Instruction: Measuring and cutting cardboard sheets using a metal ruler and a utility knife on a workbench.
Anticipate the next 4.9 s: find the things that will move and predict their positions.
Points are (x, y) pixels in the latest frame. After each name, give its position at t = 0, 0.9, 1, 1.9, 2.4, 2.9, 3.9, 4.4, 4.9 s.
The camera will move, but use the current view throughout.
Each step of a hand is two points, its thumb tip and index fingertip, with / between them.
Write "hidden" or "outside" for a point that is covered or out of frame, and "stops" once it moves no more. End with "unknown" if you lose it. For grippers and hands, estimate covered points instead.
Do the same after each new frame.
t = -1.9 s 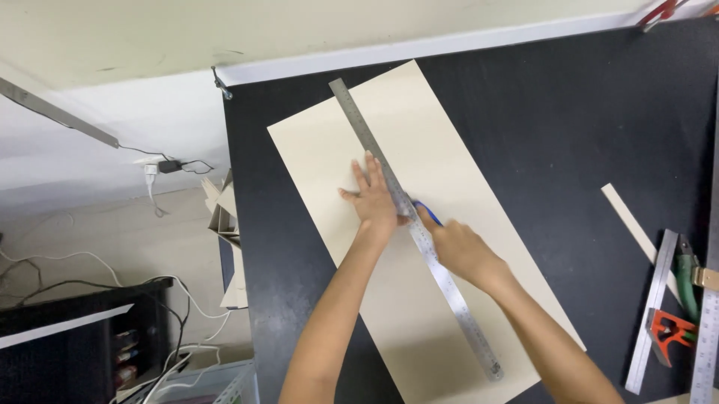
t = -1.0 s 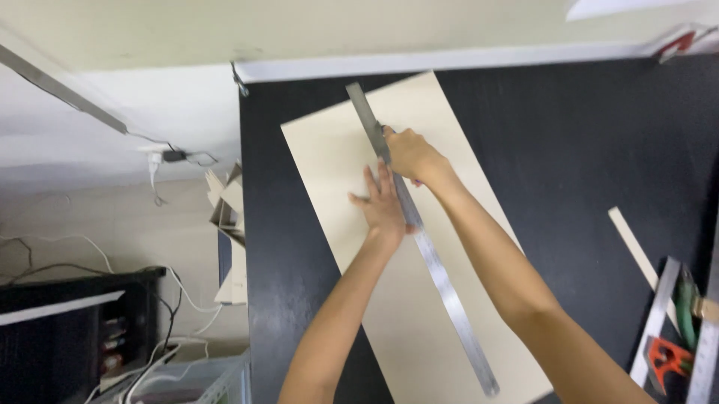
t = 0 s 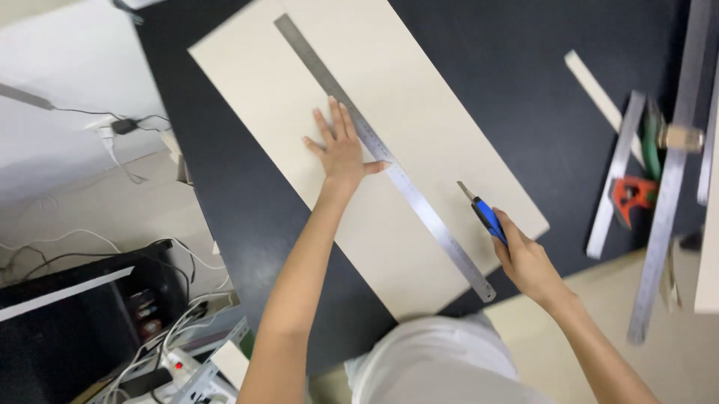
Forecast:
long steel ruler: (386, 160) (422, 227) (421, 226) (419, 223) (417, 219) (418, 215) (420, 203) (420, 204) (431, 219)
blue utility knife: (488, 219) (502, 292) (503, 294) (496, 286) (499, 286) (498, 286) (495, 288) (499, 287) (433, 197)
left hand: (382, 171)/(342, 108) (423, 240)/(380, 182) (422, 240)/(381, 183) (429, 251)/(387, 189) (431, 250)/(389, 188) (434, 250)/(392, 187) (442, 247)/(402, 183) stops
right hand: (494, 240)/(493, 212) (516, 326)/(500, 292) (514, 327)/(498, 295) (510, 317)/(496, 286) (512, 319)/(495, 285) (511, 320)/(493, 284) (510, 324)/(490, 285) (516, 321)/(494, 284) (449, 220)/(435, 192)

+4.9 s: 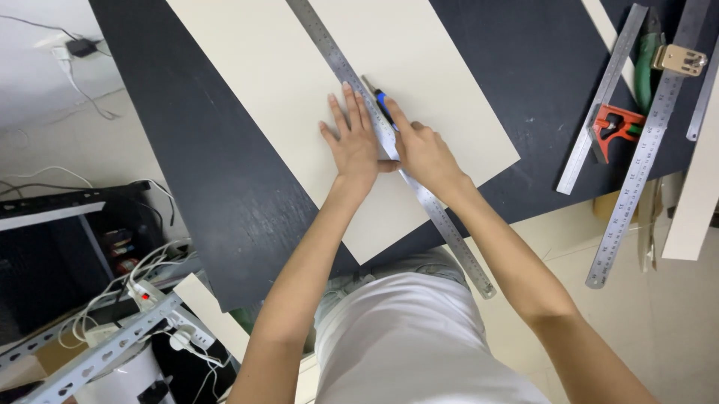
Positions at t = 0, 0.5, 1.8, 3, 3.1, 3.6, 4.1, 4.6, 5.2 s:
long steel ruler: (384, 132) (384, 132) (384, 132) (384, 132) (384, 132) (384, 132) (384, 132) (384, 132) (377, 158)
blue utility knife: (385, 108) (447, 208) (384, 90) (375, 101) (387, 118) (478, 243) (369, 95) (442, 202) (515, 78)
left hand: (397, 172)/(358, 97) (402, 168)/(357, 94) (398, 173)/(358, 97) (397, 172)/(359, 98) (401, 172)/(360, 97) (400, 171)/(358, 95) (399, 173)/(358, 98) (399, 170)/(358, 98) (387, 182)/(338, 117)
right hand: (402, 136)/(388, 102) (469, 242)/(443, 200) (401, 117)/(385, 80) (389, 126)/(372, 96) (408, 147)/(383, 110) (495, 257)/(467, 228) (386, 122)/(369, 89) (460, 233)/(439, 199) (481, 116)/(506, 115)

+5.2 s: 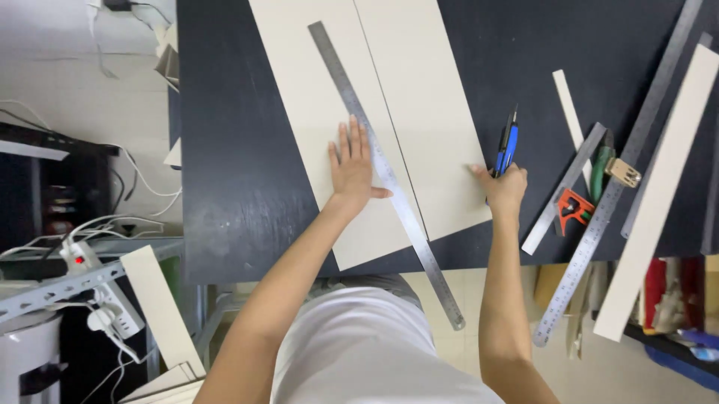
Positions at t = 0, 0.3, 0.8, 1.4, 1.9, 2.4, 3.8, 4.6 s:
long steel ruler: (385, 174) (362, 172) (331, 121) (326, 61) (335, 44) (343, 37) stops
blue utility knife: (508, 146) (523, 143) (489, 164) (386, 109) (384, 105) (384, 110) (383, 0) (369, 63)
long cream cardboard panel: (419, 90) (431, 99) (482, 80) (470, 55) stops
left hand: (387, 199)/(362, 129) (372, 199)/(337, 131) (334, 143)/(303, 67) (327, 80)/outside (339, 72)/outside (351, 69)/outside (344, 70)/outside (345, 70)/outside
right hand: (475, 168)/(495, 174) (477, 170)/(502, 171) (473, 177)/(482, 177) (393, 134)/(386, 104) (388, 134)/(380, 101) (389, 141)/(382, 102) (393, 18)/outside (384, 88)/(369, 64)

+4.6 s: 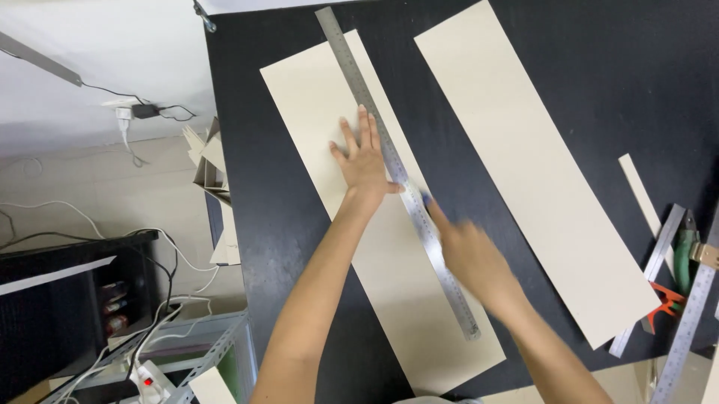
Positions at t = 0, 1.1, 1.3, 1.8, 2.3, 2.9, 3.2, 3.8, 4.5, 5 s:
long steel ruler: (399, 176) (399, 176) (399, 176) (399, 176) (399, 176) (399, 176) (399, 176) (399, 176) (399, 176) (408, 203)
blue utility knife: (433, 209) (439, 222) (472, 272) (357, 53) (422, 188) (357, 52) (383, 111) (400, 93) (370, 86) (473, 261)
left hand: (396, 194)/(370, 118) (397, 195)/(370, 119) (401, 197)/(370, 118) (398, 193)/(369, 118) (400, 194)/(370, 119) (396, 194)/(368, 120) (397, 194)/(369, 119) (396, 195)/(368, 120) (397, 193)/(367, 119) (398, 209)/(377, 139)
right hand: (455, 240)/(431, 207) (457, 252)/(437, 224) (489, 287)/(468, 262) (368, 76)/(357, 46) (440, 218)/(420, 189) (368, 74)/(356, 46) (392, 127)/(382, 103) (409, 124)/(402, 92) (375, 96)/(359, 75) (483, 284)/(468, 253)

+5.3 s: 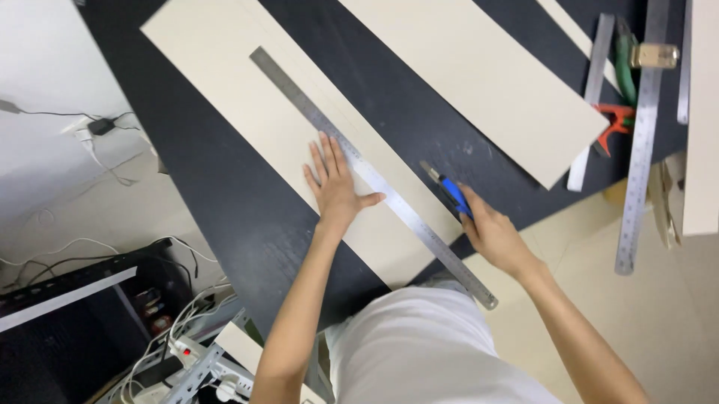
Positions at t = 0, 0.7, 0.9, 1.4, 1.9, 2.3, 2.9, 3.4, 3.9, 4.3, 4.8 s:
long steel ruler: (373, 180) (393, 196) (398, 194) (400, 185) (398, 182) (397, 182) (400, 187) stops
blue utility knife: (453, 194) (480, 260) (480, 259) (479, 259) (480, 258) (479, 258) (480, 256) (418, 170) (428, 194) (480, 231) (370, 133)
left hand: (383, 202)/(333, 140) (404, 221)/(360, 168) (417, 229)/(368, 169) (425, 224)/(373, 164) stops
right hand: (462, 217)/(457, 184) (493, 287)/(473, 255) (495, 287)/(473, 255) (497, 288)/(471, 257) (499, 287)/(471, 257) (514, 288)/(473, 252) (504, 287)/(472, 250) (437, 198)/(417, 164) (440, 218)/(415, 189) (503, 255)/(475, 218) (392, 155)/(364, 124)

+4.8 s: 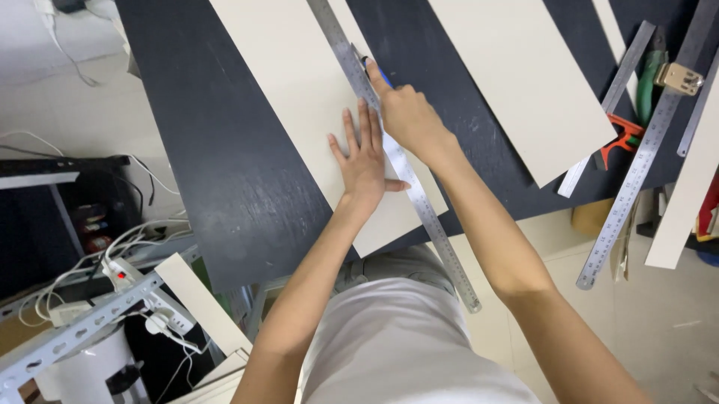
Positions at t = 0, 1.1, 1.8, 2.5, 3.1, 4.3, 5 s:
blue utility knife: (376, 74) (373, 73) (470, 199) (398, 123) (468, 215) (481, 230) (364, 66)
right hand: (394, 105)/(372, 62) (392, 104)/(372, 63) (483, 220)/(458, 183) (415, 151)/(387, 111) (490, 241)/(462, 211) (496, 254)/(479, 217) (376, 95)/(367, 61)

